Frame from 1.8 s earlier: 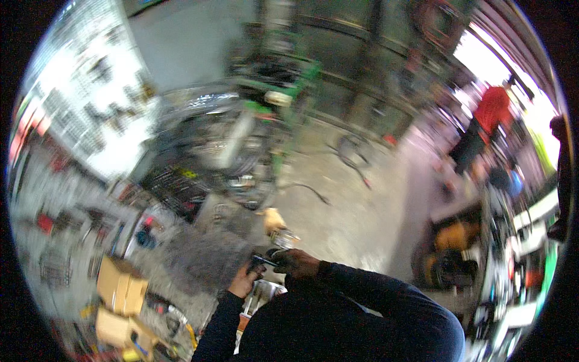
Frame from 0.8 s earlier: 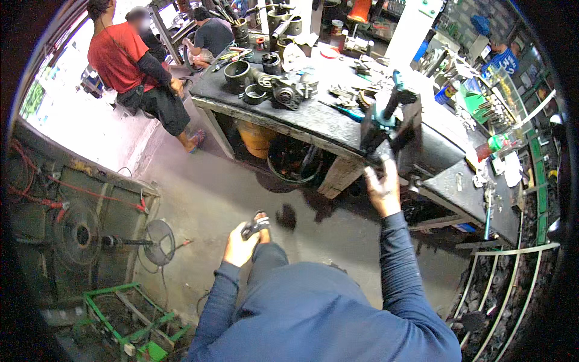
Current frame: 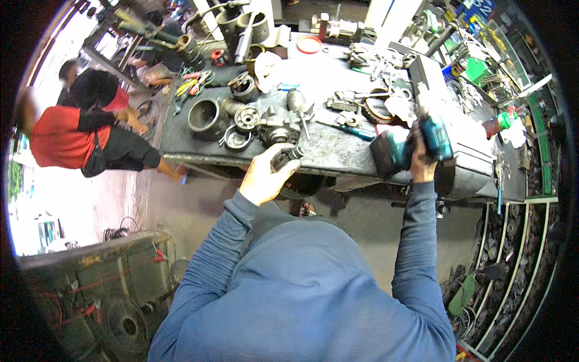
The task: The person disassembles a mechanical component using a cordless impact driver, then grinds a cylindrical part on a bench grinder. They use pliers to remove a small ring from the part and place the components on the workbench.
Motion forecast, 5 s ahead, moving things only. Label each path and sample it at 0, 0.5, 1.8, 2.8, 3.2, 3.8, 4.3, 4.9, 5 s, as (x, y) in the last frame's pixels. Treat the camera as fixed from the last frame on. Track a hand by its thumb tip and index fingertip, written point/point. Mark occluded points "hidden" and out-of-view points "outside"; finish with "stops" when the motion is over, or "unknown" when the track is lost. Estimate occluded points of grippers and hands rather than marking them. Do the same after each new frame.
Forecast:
teal cordless impact driver: (422, 143) (356, 204) (322, 232) (320, 218) (322, 218) (328, 214) (329, 207) (323, 212) (322, 212)
long steel socket extension bit: (289, 156) (305, 152) (320, 171) (317, 167) (318, 166) (318, 158) (316, 151) (310, 154) (309, 153)
left hand: (297, 166)/(293, 151) (301, 162)/(317, 149) (297, 180)/(309, 157) (321, 150)/(321, 158) (322, 148)/(323, 156) (310, 128)/(315, 135) (299, 127)/(301, 122) (309, 104)/(312, 102) (310, 104)/(310, 103)
right hand: (415, 134)/(412, 123) (337, 218)/(345, 195) (305, 228)/(311, 217) (306, 217)/(310, 210) (308, 216)/(312, 209) (313, 214)/(317, 208) (313, 213)/(318, 201) (303, 211)/(310, 201) (304, 210)/(310, 201)

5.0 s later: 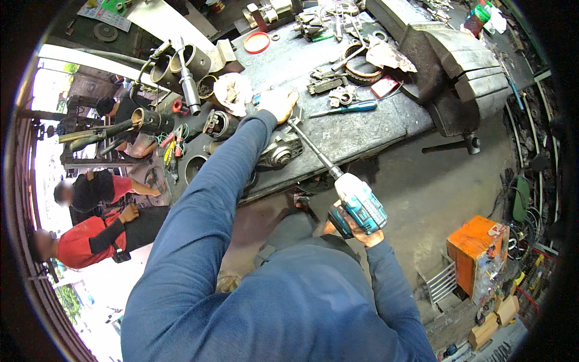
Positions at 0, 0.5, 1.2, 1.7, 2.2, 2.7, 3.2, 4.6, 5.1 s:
teal cordless impact driver: (359, 206) (367, 200) (365, 203) (363, 208) (352, 205) (350, 204) (355, 197) (343, 213) (344, 212)
cast metal starter motor housing: (281, 149) (281, 149) (281, 149) (281, 149) (291, 144) (292, 145) (286, 148) (279, 148) (279, 148)
left hand: (291, 102)/(291, 100) (293, 100)/(292, 99) (289, 103)/(291, 98) (290, 95)/(289, 95) (294, 143)/(272, 98) (297, 138)/(271, 102) (288, 129)/(271, 99) (280, 111)/(286, 107) (281, 112)/(285, 110)
right hand: (341, 212)/(342, 200) (346, 212)/(344, 199) (347, 211)/(342, 204) (344, 213)/(343, 203) (339, 214)/(340, 202) (341, 210)/(339, 199) (336, 204)/(338, 193) (338, 211)/(337, 201) (330, 218)/(329, 205)

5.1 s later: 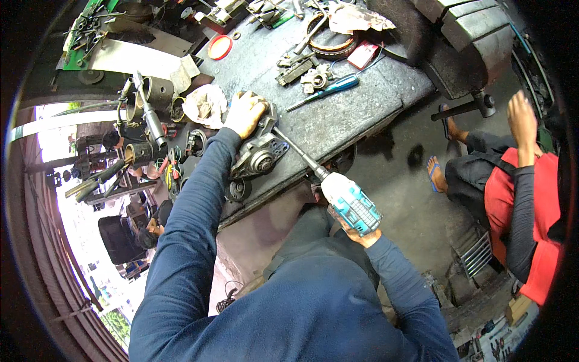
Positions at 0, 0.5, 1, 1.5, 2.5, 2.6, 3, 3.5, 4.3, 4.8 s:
teal cordless impact driver: (350, 205) (351, 203) (349, 204) (347, 207) (405, 224) (422, 215) (356, 28) (383, 25) stops
long steel socket extension bit: (303, 155) (304, 154) (303, 155) (301, 156) (304, 137) (276, 85) outside outside outside outside
left hand: (261, 112)/(265, 108) (262, 112)/(266, 108) (261, 111)/(263, 109) (260, 111)/(262, 108) (281, 103)/(277, 99) (281, 105)/(276, 100) (281, 107)/(276, 103) (271, 110)/(259, 93) (268, 162)/(251, 157) (290, 170)/(257, 156)
right hand: (336, 214)/(332, 201) (339, 212)/(335, 201) (334, 214)/(331, 196) (332, 212)/(326, 200) (397, 213)/(407, 192) (423, 187)/(430, 162) (399, 45)/(386, 28) (409, 47)/(384, 26) (267, 110)/(275, 86) (264, 124)/(277, 96)

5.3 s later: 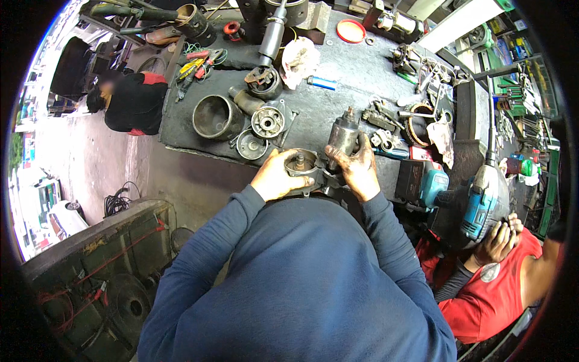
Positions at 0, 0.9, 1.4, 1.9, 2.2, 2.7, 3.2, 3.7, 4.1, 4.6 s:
cast metal starter motor housing: (308, 169) (309, 106) (309, 110) (279, 115) (263, 121) (285, 128) (314, 120) (342, 140) (318, 146) (314, 140)
cylindrical starter solenoid: (343, 136) (356, 85) (388, 93) (339, 93) (331, 92) (328, 98) (325, 105) (323, 111) stops
small steel solenoid plunger: hidden hidden (329, 111) (305, 104) (288, 110) hidden hidden hidden hidden hidden
left hand: (310, 183)/(299, 151) (319, 125)/(304, 97) (310, 128)/(299, 100) (284, 128)/(270, 106) (272, 138)/(258, 116) (295, 147)/(280, 119) (319, 138)/(314, 115) (336, 136)/(340, 127) (310, 122)/(327, 132) (299, 123)/(321, 130)
right hand: (327, 149)/(350, 132) (337, 98)/(352, 77) (378, 95)/(388, 85) (332, 106)/(348, 86) (335, 113)/(340, 88) (322, 126)/(322, 117) (366, 137)/(356, 126) (351, 142)/(360, 128) (328, 141)/(340, 113) (313, 151)/(334, 112)

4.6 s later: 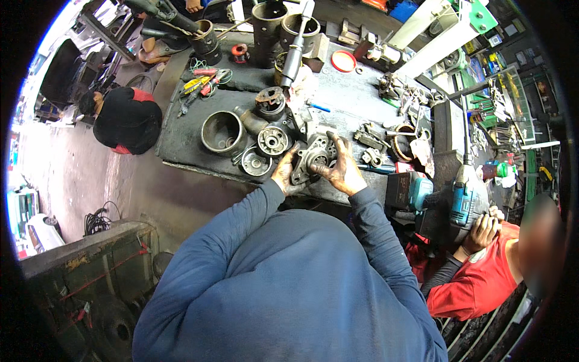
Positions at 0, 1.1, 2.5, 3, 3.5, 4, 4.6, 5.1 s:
cast metal starter motor housing: (314, 158) (318, 166) (309, 184) (309, 180) (309, 176) (309, 178) (308, 187) (306, 181)
small steel solenoid plunger: hidden (341, 167) (339, 152) stops
forked metal shift lever: hidden hidden hidden (310, 162) (316, 164) (322, 172) (313, 153) (305, 155)
left hand: (297, 143)/(316, 151) (316, 186)/(309, 158) (295, 196)/(304, 146) (297, 193)/(306, 141) (293, 191)/(306, 136) (294, 191)/(307, 141) (293, 200)/(302, 160) (302, 197)/(286, 149)
right hand: (313, 168)/(331, 133) (336, 176)/(344, 154) (313, 182)/(310, 175) (322, 170)/(312, 163) (315, 169)/(312, 158) (334, 172)/(331, 176) (314, 161)/(316, 151) (349, 178)/(354, 168)

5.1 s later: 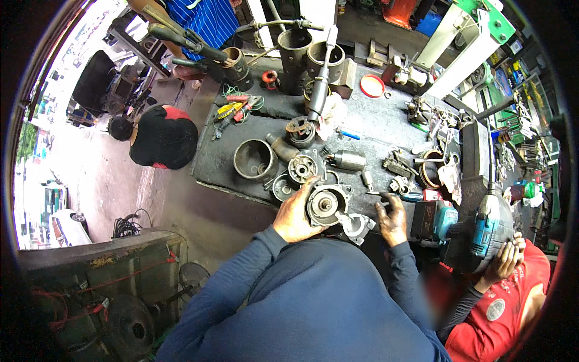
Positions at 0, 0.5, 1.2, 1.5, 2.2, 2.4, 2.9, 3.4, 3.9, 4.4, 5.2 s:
cast metal starter motor housing: (333, 210) (245, 149) (257, 152) stops
round brush holder plate: (300, 129) (300, 129) (300, 129) (300, 129) (300, 129) (300, 129) (300, 129) (306, 124) (296, 124) (297, 124) (309, 113)
left hand: (329, 224)/(315, 177) (255, 164)/(222, 136) (270, 179)/(226, 141) (114, 76)/(121, 68) (238, 185)/(235, 173) (232, 184)/(231, 172) (234, 159)/(231, 144) (307, 130)/(319, 117) (297, 133)/(293, 115) (293, 135)/(306, 119) (301, 125)/(312, 98)
right hand: (377, 205)/(382, 195) (378, 217)/(381, 209) (370, 202)/(372, 196) (363, 189)/(365, 184) (354, 221)/(357, 216) (341, 228)/(346, 221) (337, 234)/(343, 230) (342, 245)/(348, 241) (360, 254)/(363, 251) (369, 249)/(372, 245) (331, 275)/(334, 276)

